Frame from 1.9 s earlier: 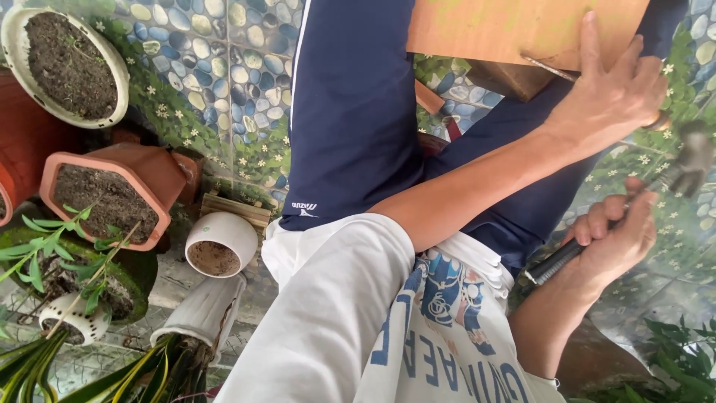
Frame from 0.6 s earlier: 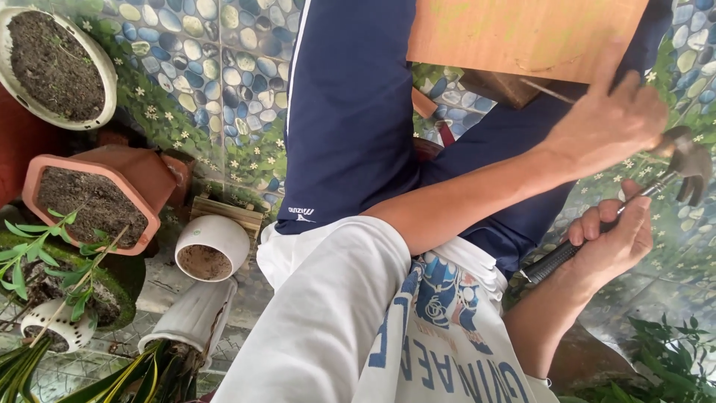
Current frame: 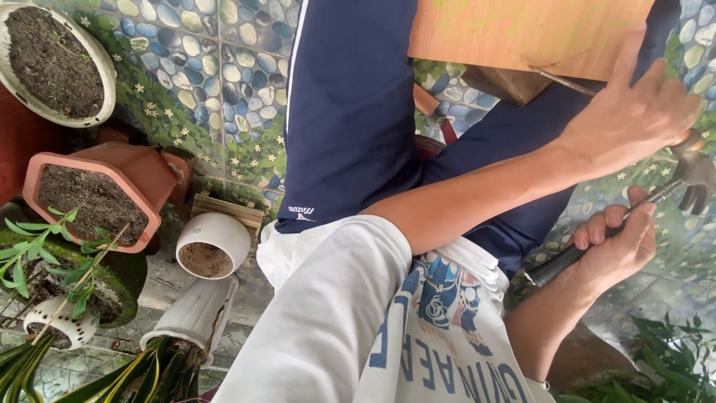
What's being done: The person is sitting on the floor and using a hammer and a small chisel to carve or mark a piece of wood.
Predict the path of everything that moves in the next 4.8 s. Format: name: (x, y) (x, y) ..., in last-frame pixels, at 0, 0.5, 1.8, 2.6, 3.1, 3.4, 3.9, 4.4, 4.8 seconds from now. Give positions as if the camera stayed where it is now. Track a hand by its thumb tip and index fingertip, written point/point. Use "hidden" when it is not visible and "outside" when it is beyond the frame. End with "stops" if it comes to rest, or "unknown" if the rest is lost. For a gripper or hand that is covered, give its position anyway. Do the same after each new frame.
small chisel with wooden handle: (607, 101) (612, 93) (600, 91) stops
left hand: (683, 99)/(663, 114) (711, 112)/(662, 108) (691, 96)/(646, 108) (690, 88)/(646, 104) (697, 93)/(649, 102) (663, 75)/(645, 98) (654, 77)/(645, 95) (648, 75)/(640, 98) (659, 75)/(640, 103)

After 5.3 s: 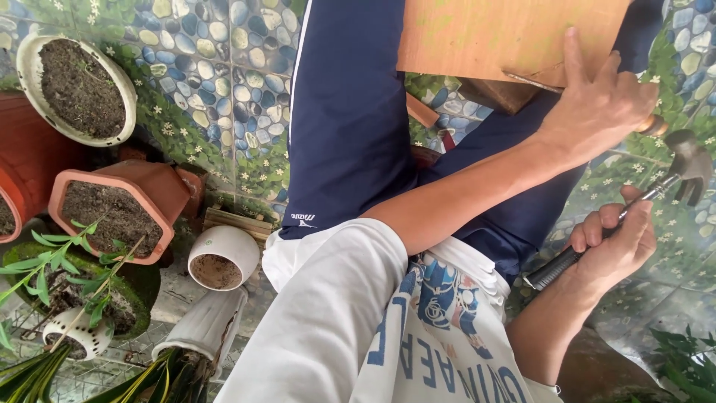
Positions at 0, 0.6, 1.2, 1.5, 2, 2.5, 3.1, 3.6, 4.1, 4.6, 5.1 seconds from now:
claw hammer with black grip: (641, 198) (630, 197) (632, 200) (631, 205) (612, 200) (623, 201) (616, 204) (630, 210) (627, 204) (624, 205) (621, 204)
left hand: (640, 90)/(620, 110) (630, 84)/(621, 100) (643, 103)/(612, 110) (650, 110)/(615, 110) (659, 103)/(628, 107) (656, 137)/(625, 118) (633, 118)/(621, 140) (648, 103)/(614, 121) (620, 101)/(605, 133) (635, 96)/(610, 130) (630, 96)/(607, 130)
right hand: (646, 205)/(621, 192) (635, 200)/(608, 190) (635, 207)/(609, 197) (638, 211)/(610, 199) (614, 207)/(589, 196) (622, 207)/(596, 197) (616, 207)/(591, 197) (632, 214)/(606, 200) (631, 208)/(605, 197) stops

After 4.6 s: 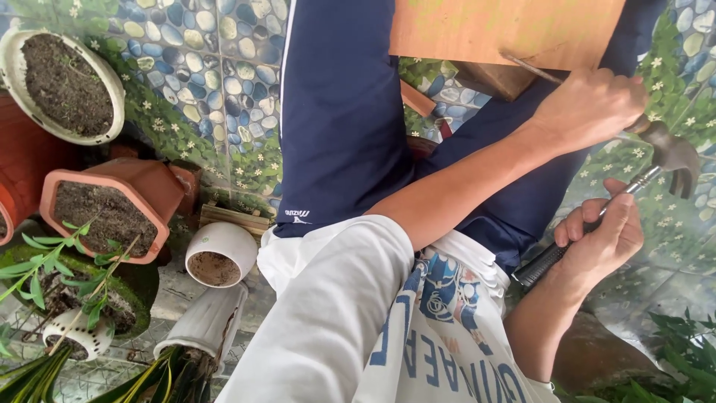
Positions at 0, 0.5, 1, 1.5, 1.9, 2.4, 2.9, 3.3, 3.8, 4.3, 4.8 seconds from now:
claw hammer with black grip: (625, 193) (623, 192) (621, 191) (618, 196) (624, 196) (622, 195) (625, 195) (623, 195) (621, 197) (618, 199) (617, 206)
left hand: (637, 79)/(611, 115) (632, 79)/(608, 115) (619, 86)/(608, 114) (615, 77)/(608, 113) (619, 78)/(608, 114) (627, 74)/(606, 110) (633, 70)/(613, 110) (632, 91)/(613, 113) (618, 84)/(610, 116) (631, 100)/(606, 117) (635, 113)/(603, 125)
right hand: (629, 198)/(601, 187) (628, 197)/(601, 186) (624, 196)/(597, 186) (625, 200)/(598, 189) (626, 202)/(601, 190) (625, 201)/(598, 191) (630, 201)/(601, 190) (627, 201)/(599, 188) (627, 202)/(598, 191) (623, 206)/(595, 193) (621, 211)/(595, 200)

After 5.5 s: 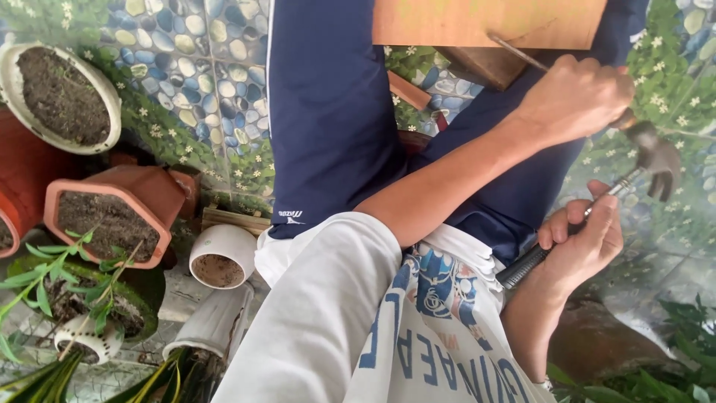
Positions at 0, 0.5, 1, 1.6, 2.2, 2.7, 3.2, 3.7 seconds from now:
claw hammer with black grip: (611, 194) (607, 194) (610, 193) (617, 200) (611, 214) (606, 213) (605, 204) (614, 204)
small chisel with wooden handle: (558, 77) (554, 80) (557, 78) (551, 90) (549, 101) (549, 102) (556, 84) (557, 81)
left hand: (637, 104)/(595, 103) (633, 111)/(591, 110) (634, 106)/(594, 108) (606, 87)/(585, 121) (603, 94)/(576, 135) (600, 98)/(574, 136) (612, 79)/(588, 112) (616, 73)/(586, 114)
right hand: (614, 200)/(586, 188) (612, 201)/(586, 187) (612, 200)/(587, 188) (620, 206)/(589, 195) (615, 218)/(587, 206) (605, 219)/(578, 204) (609, 208)/(580, 195) (618, 209)/(591, 196)

